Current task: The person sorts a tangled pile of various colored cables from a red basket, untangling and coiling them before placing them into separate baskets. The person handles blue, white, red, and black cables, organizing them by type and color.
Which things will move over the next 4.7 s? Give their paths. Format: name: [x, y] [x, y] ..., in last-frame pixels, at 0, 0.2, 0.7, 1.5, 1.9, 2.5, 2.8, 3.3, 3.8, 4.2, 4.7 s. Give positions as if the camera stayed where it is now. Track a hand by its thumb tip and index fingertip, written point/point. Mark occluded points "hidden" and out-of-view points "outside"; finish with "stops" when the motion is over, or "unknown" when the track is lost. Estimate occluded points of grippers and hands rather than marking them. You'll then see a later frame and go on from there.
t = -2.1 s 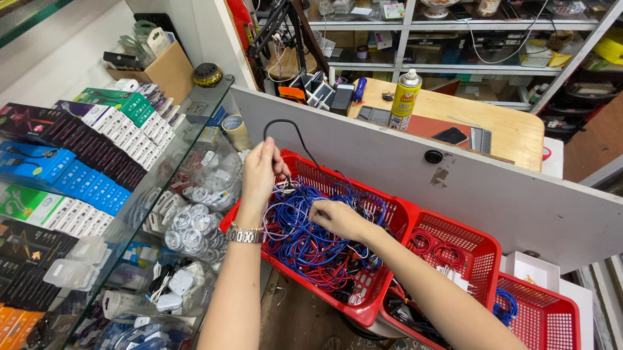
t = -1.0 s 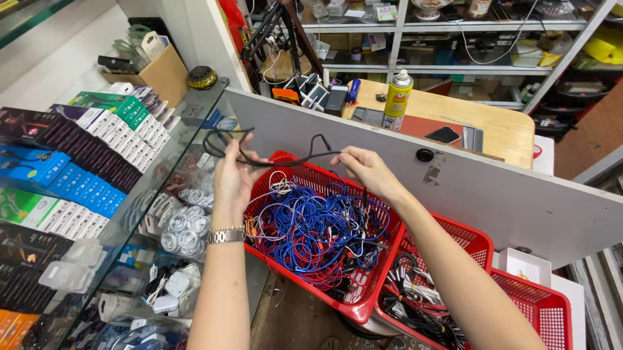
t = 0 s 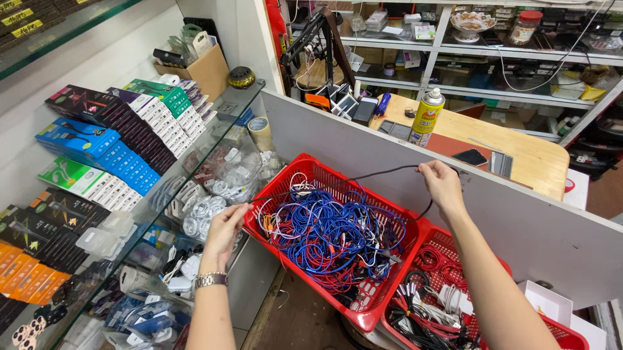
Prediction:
black cable: [350, 179] [334, 199] [327, 193] [341, 219] [331, 218] [337, 207] [350, 191] [304, 228] [293, 210] [324, 223] [336, 210]
left hand: [246, 207]/[253, 207] [255, 206]/[261, 204] [278, 197]/[285, 206] [341, 227]/[338, 205] [285, 210]/[290, 218] [330, 226]/[328, 227] [335, 229]/[334, 242] [294, 206]/[299, 218] [291, 186]/[300, 185] [308, 238]/[297, 232] [294, 213]/[290, 229]
right hand: [420, 168]/[417, 174] [396, 193]/[395, 183] [380, 192]/[374, 200] [342, 204]/[346, 225] [373, 227]/[381, 223] [343, 184]/[340, 191] [362, 173]/[359, 176] [316, 247]/[316, 253] [311, 243]/[307, 258] [340, 222]/[348, 234] [355, 190]/[353, 207]

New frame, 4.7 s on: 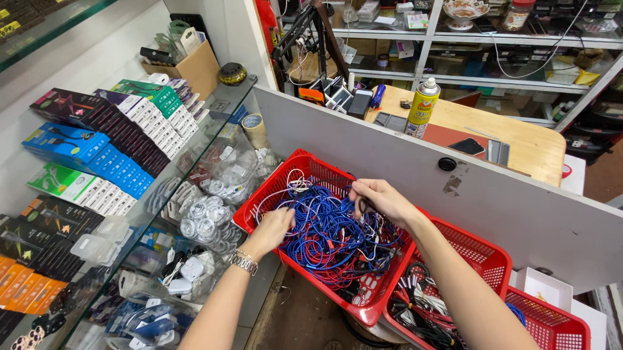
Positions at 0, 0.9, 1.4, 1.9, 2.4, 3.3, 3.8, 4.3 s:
black cable: [336, 203] [259, 189] [311, 210] [293, 194] [300, 206] [311, 263] [297, 267] [308, 285]
left hand: [294, 207]/[291, 224] [235, 179]/[245, 175] [292, 214]/[293, 233] [295, 190]/[294, 198] [285, 194]/[292, 203] [306, 238]/[314, 245] [295, 269]/[285, 246] [303, 281]/[297, 260]
right hand: [355, 182]/[353, 200] [353, 214]/[355, 214] [359, 181]/[356, 183] [308, 236]/[311, 237] [320, 225]/[317, 232] [314, 246]/[309, 242] [311, 268]/[312, 257] [315, 292]/[315, 280]

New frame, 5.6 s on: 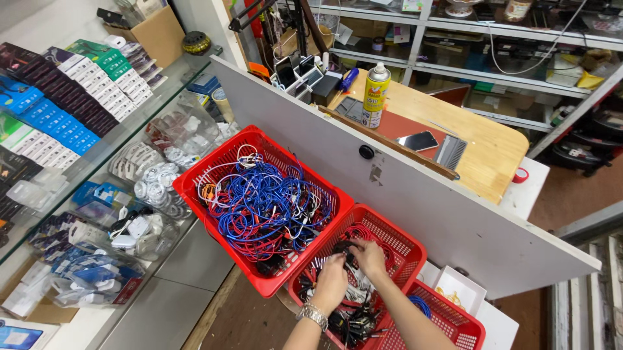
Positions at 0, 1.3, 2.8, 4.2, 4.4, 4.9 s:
black cable: [345, 250] hidden hidden hidden hidden [308, 254]
blue cable: hidden [247, 207] [221, 165] [179, 123] [158, 120] [194, 197]
left hand: [341, 267]/[343, 256] [230, 202]/[233, 200] [229, 185]/[222, 170] [121, 124]/[139, 129] [157, 140]/[178, 141] [178, 177]/[199, 175]
right hand: [351, 248]/[351, 240] [262, 219]/[264, 211] [221, 158]/[223, 154] [260, 144]/[268, 162] [212, 167]/[217, 183] [201, 208]/[209, 193]

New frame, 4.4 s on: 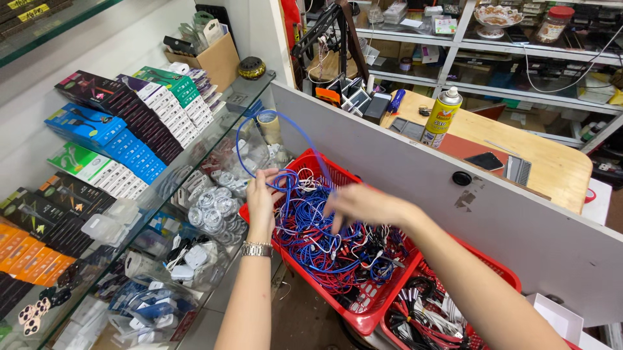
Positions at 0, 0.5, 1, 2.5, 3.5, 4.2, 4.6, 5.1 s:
blue cable: [268, 151] [296, 229] [320, 247] [290, 241] [278, 229] [353, 230] [350, 221] [366, 251]
left hand: [258, 170]/[276, 170] [284, 209]/[298, 206] [324, 252]/[313, 231] [278, 224]/[276, 217] [263, 206]/[259, 199] [365, 234]/[350, 229] [297, 181]/[304, 186] [359, 238]/[358, 242]
right hand: [331, 201]/[329, 216] [304, 242]/[308, 225] [327, 238]/[323, 231] [335, 264]/[322, 241] [310, 273]/[305, 261] [372, 197]/[369, 205] [374, 241]/[381, 260] [366, 248]/[362, 238]

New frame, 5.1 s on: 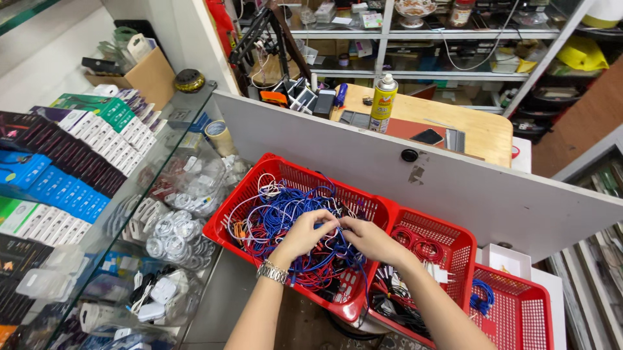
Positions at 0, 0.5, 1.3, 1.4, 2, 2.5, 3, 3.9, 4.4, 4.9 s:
blue cable: [343, 233] [353, 232] [363, 247] [366, 235] [377, 217] [344, 205] [380, 204] [328, 202] [321, 206] [341, 215]
left hand: [334, 222]/[334, 227] [348, 217]/[345, 231] [333, 219]/[335, 218] [336, 224]/[336, 223] [359, 217]/[355, 233] [336, 185]/[344, 191] [364, 208]/[365, 227] [323, 181]/[332, 193] [314, 197]/[318, 212] [337, 209]/[331, 227]
right hand: [342, 231]/[337, 222] [358, 237]/[353, 253] [397, 252]/[392, 259] [385, 258]/[376, 251] [398, 220]/[387, 226] [361, 226]/[355, 234] [417, 195]/[406, 199] [325, 220]/[315, 222] [342, 204]/[339, 213] [366, 215]/[362, 223]

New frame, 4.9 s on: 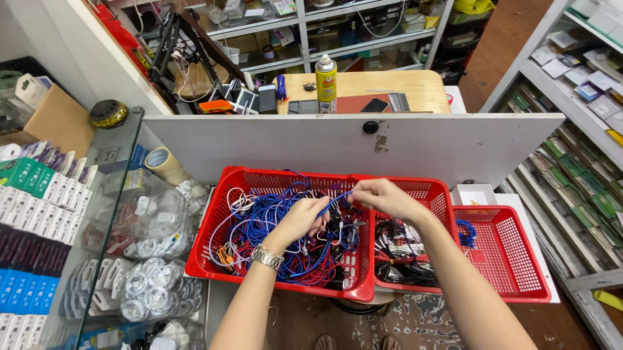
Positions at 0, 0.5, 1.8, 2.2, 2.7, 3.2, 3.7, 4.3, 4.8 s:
blue cable: [331, 203] [314, 185] [369, 221] [392, 225] [471, 226] [495, 233] [494, 230] [491, 236] [491, 236]
left hand: [326, 199]/[325, 218] [331, 184]/[328, 189] [359, 217]/[366, 215] [389, 219]/[392, 218] [463, 216]/[455, 205] [485, 251]/[496, 231] [490, 237]/[495, 227] [366, 192]/[370, 188] [281, 230]/[279, 226]
right hand: [355, 195]/[352, 204] [332, 235]/[325, 237] [386, 211]/[379, 207] [401, 227]/[391, 222] [478, 230]/[472, 224] [496, 240]/[495, 238] [491, 243]/[496, 241] [382, 194]/[380, 187] [290, 231]/[294, 229]

